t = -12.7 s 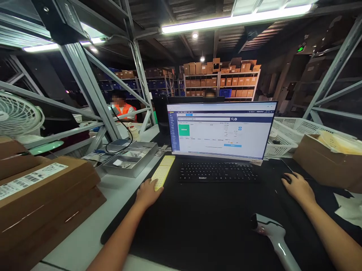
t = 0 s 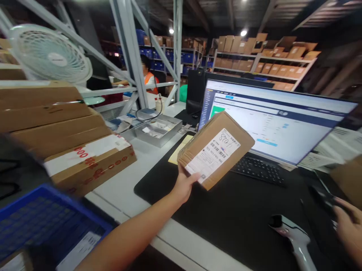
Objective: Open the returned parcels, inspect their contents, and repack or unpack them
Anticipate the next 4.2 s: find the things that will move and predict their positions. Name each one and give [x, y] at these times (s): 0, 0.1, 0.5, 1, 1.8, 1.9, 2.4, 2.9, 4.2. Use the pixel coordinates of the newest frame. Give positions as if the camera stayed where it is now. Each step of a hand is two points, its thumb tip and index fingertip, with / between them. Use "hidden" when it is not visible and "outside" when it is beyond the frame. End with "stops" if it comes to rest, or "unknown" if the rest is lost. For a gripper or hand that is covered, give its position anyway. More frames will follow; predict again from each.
flat brown cardboard parcel with white shipping label: [215, 151] [225, 158] [241, 175] [221, 182] [217, 170] [219, 172] [216, 175] [216, 194] [222, 199]
gray handheld barcode scanner: [295, 239] [295, 239] [295, 239] [295, 239] outside outside [297, 250] stops
black computer mouse: [321, 199] [321, 199] [321, 199] [321, 199] [321, 199] [321, 199] [326, 200] [319, 191] [324, 193]
left hand: [201, 173]/[188, 157] [207, 180]/[196, 162] [218, 203]/[215, 175] [206, 186]/[209, 169] [209, 182]/[199, 156] [207, 179]/[203, 162] [203, 178]/[206, 173] [207, 184]/[207, 187] [208, 186]/[211, 187]

